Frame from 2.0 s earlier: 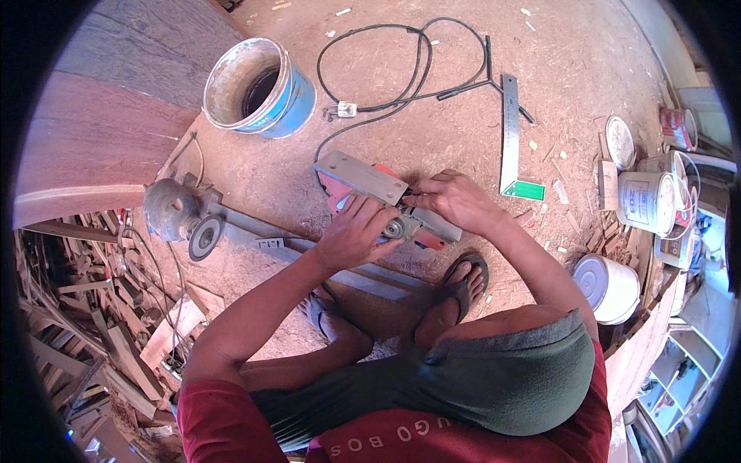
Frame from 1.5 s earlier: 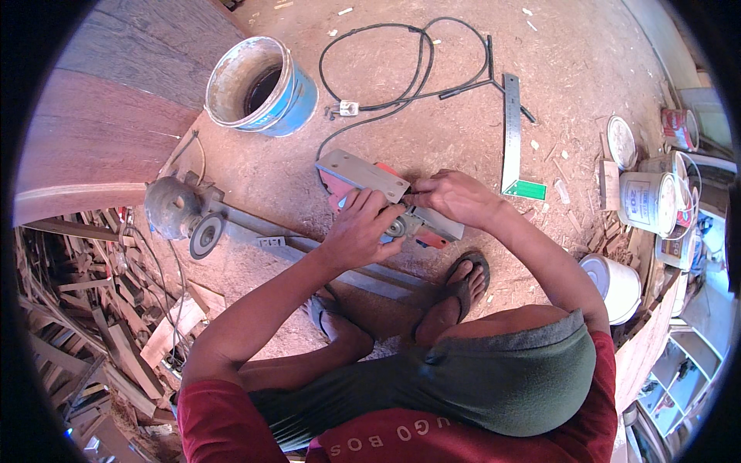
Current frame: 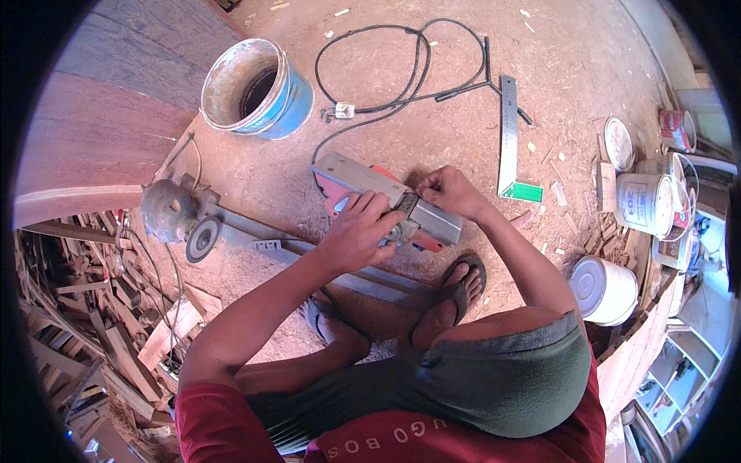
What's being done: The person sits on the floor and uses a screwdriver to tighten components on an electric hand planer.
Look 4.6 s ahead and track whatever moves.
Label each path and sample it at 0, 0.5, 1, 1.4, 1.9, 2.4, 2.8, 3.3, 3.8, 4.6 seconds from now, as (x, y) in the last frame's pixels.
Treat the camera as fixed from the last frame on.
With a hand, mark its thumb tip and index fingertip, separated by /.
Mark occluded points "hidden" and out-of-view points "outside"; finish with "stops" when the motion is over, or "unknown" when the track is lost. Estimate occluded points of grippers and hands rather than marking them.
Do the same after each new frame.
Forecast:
right hand: (421, 194)/(424, 194) (415, 196)/(415, 192) (415, 196)/(416, 193) (416, 197)/(417, 192) (416, 196)/(418, 192) (414, 196)/(417, 192) (412, 213)/(405, 207) (408, 213)/(411, 203) (406, 215)/(408, 203) (503, 159)/(514, 153)

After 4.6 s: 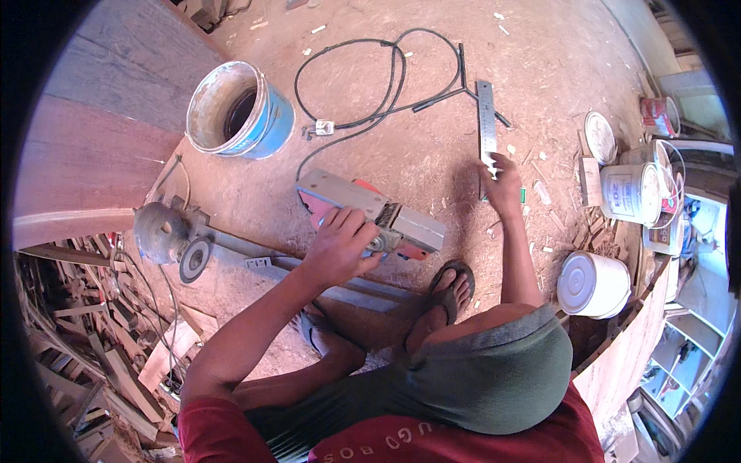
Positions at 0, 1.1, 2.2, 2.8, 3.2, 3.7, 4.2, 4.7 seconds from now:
steel try square with green handle: (487, 144) (494, 156) (406, 179) (398, 197) stops
right hand: (480, 162)/(492, 156) (491, 189)/(521, 183) (483, 158)/(469, 157) (468, 168)/(457, 170) stops

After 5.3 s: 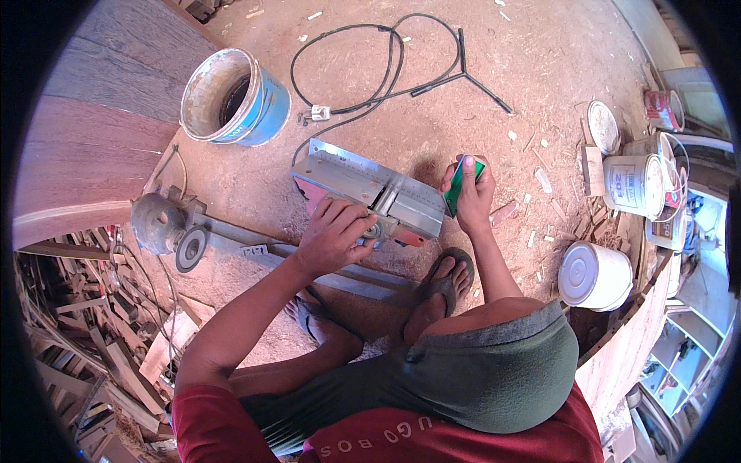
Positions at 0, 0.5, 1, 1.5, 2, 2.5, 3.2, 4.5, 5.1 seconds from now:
steel try square with green handle: (394, 181) (394, 181) (393, 180) (392, 178) (382, 192) stops
right hand: (469, 158)/(457, 160) (471, 157)/(457, 161) (470, 158)/(460, 163) (479, 155)/(465, 157) (470, 162)/(455, 164) (470, 164)/(454, 165) (470, 164)/(456, 169) (467, 170)/(453, 172) (466, 169)/(454, 176)

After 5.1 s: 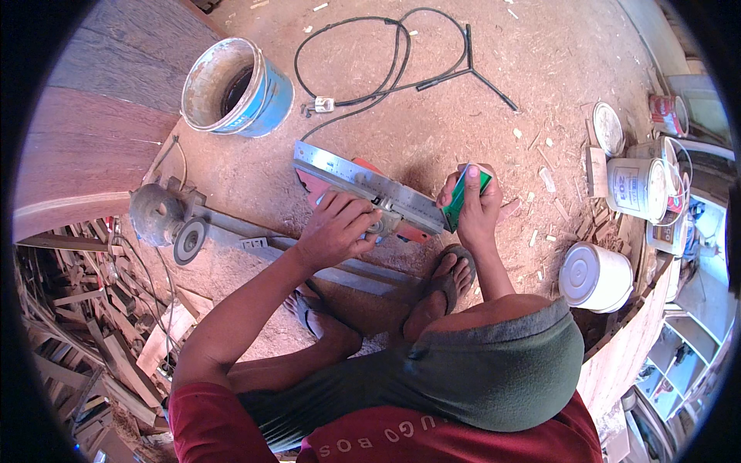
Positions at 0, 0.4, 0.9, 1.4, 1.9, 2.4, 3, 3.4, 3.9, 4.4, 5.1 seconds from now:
steel try square with green handle: (384, 188) (383, 187) (466, 129) (461, 128) (461, 128) (461, 128) (461, 128) (461, 128) (462, 131) (468, 128) (399, 172)
right hand: (472, 165)/(459, 172) (472, 166)/(457, 168) (528, 159)/(514, 154) (456, 165)/(455, 154) (401, 189)/(394, 182) (399, 188)/(396, 183) (391, 204)/(389, 198) (390, 205)/(390, 197) (478, 179)/(524, 161) (531, 161)/(522, 155) (481, 149)/(472, 155)

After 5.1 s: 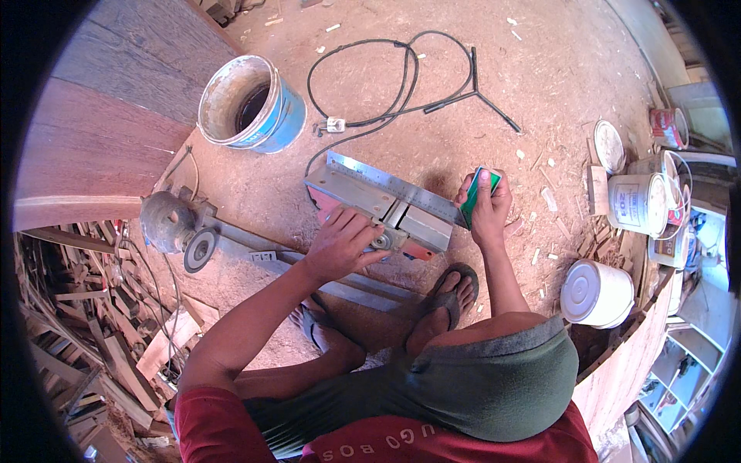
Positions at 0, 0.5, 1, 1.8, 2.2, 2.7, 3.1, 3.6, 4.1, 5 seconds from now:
steel try square with green handle: (406, 192) (404, 191) (404, 193) (405, 192) (406, 192) (406, 194) (405, 193) (406, 192) (406, 192) (395, 204)

